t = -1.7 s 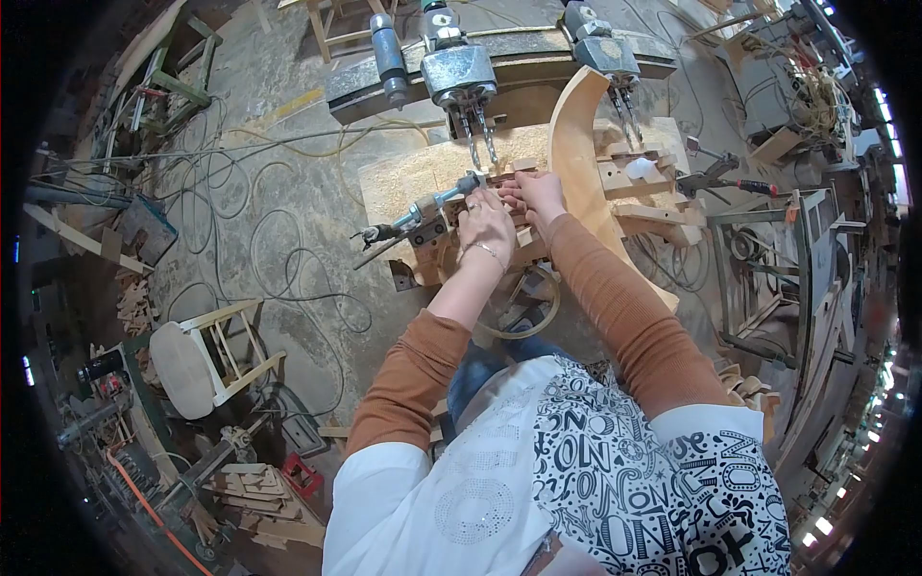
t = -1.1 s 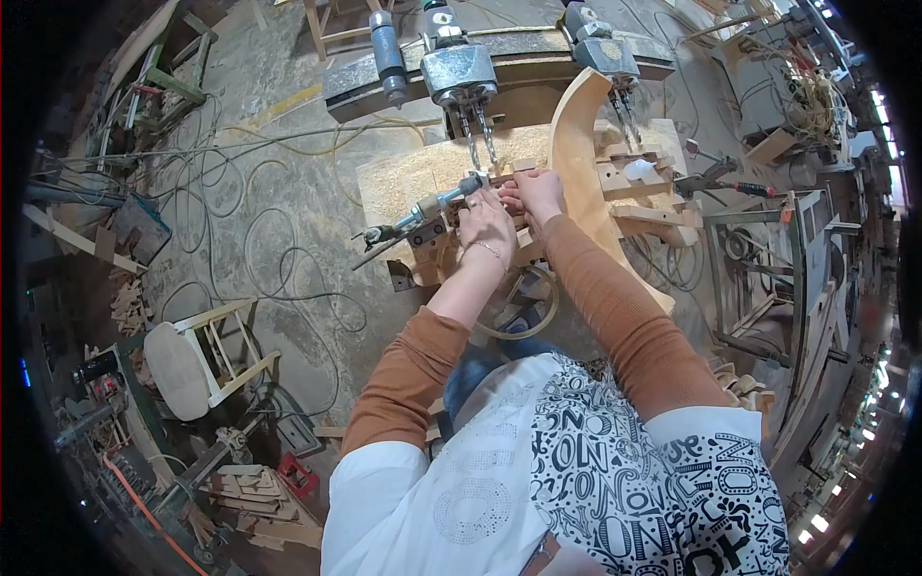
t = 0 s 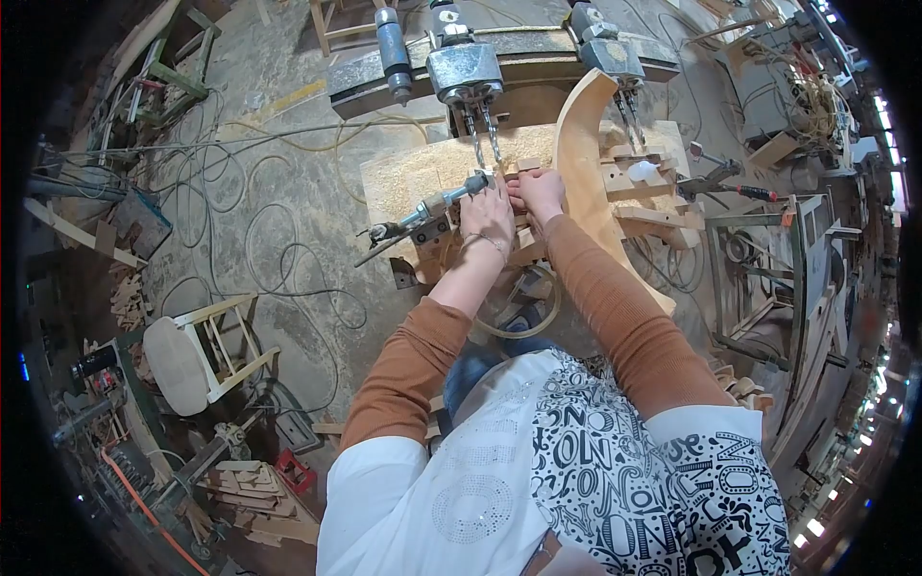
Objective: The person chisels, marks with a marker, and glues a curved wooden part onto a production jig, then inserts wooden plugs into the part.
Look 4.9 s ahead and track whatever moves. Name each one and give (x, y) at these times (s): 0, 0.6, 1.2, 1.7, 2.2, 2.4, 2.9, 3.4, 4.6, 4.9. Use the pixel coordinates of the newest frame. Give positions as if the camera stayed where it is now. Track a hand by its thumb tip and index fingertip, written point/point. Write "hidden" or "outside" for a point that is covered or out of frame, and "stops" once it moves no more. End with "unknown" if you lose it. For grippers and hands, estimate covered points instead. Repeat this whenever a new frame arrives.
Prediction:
left hand: (498, 203)/(497, 175) (498, 203)/(496, 180) (503, 209)/(498, 178) (503, 206)/(502, 196) (502, 207)/(500, 179) (502, 207)/(500, 176) (499, 206)/(502, 173) (498, 210)/(501, 175) (489, 215)/(480, 198) (485, 211)/(477, 196)
right hand: (519, 174)/(522, 174) (519, 171)/(520, 175) (520, 171)/(522, 174) (522, 174)/(520, 173) (529, 177)/(522, 173) (542, 186)/(540, 157) (534, 206)/(514, 173) (533, 199)/(525, 174) (521, 200)/(510, 175) (521, 201)/(513, 176)

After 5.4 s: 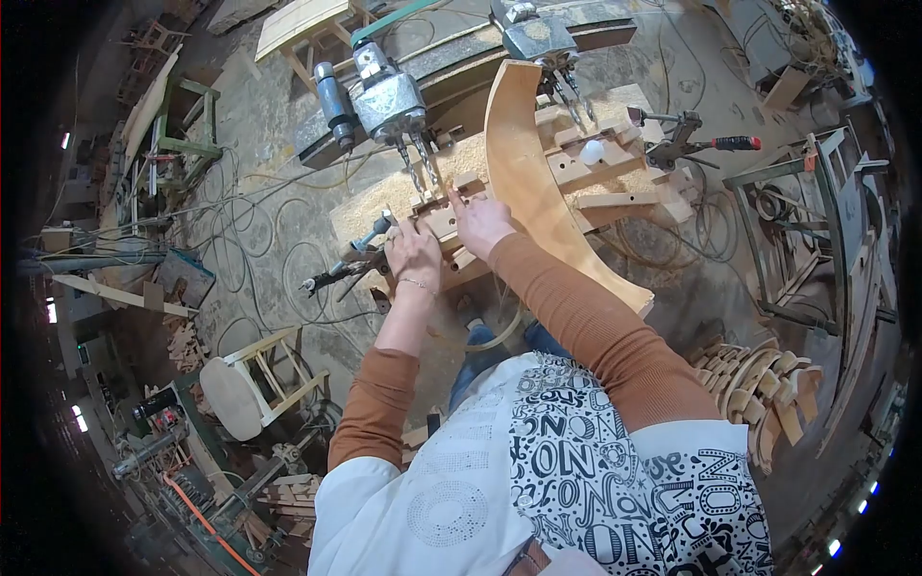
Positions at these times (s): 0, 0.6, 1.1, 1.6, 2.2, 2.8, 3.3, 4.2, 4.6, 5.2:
left hand: (420, 235)/(416, 224) (422, 242)/(415, 211) (426, 237)/(421, 206) (425, 231)/(418, 210) (425, 238)/(415, 209) (432, 231)/(435, 202) (430, 232)/(434, 199) (449, 237)/(439, 206) (441, 238)/(429, 217) (427, 240)/(417, 210)
right hand: (461, 218)/(457, 194) (468, 215)/(456, 191) (470, 219)/(455, 191) (453, 223)/(424, 208) (467, 224)/(444, 195) (470, 219)/(446, 193) (476, 218)/(463, 188) (468, 216)/(465, 191) (465, 220)/(453, 190) (460, 232)/(459, 195)

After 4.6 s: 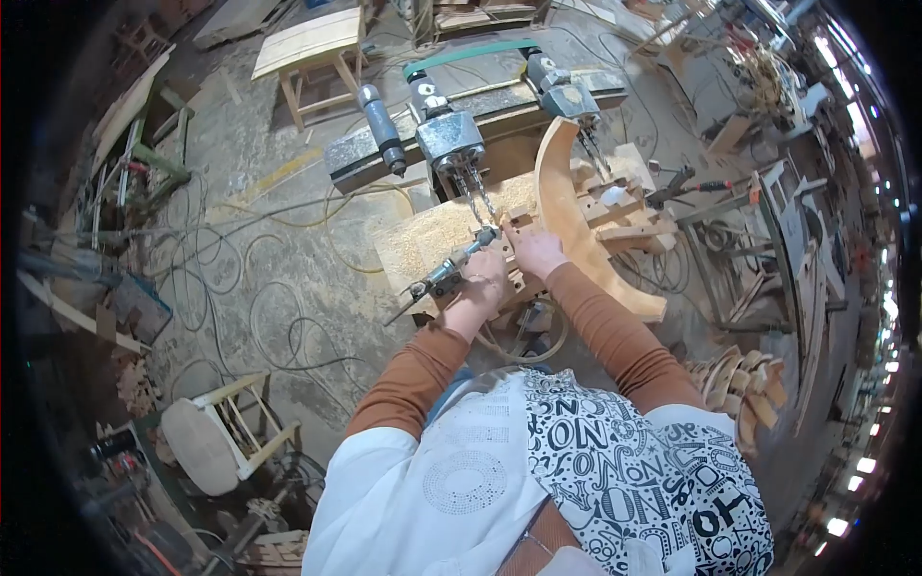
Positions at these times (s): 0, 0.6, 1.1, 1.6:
right hand: (521, 246)/(505, 221) (522, 255)/(515, 225) (615, 206)/(639, 189) (605, 207)/(623, 191)

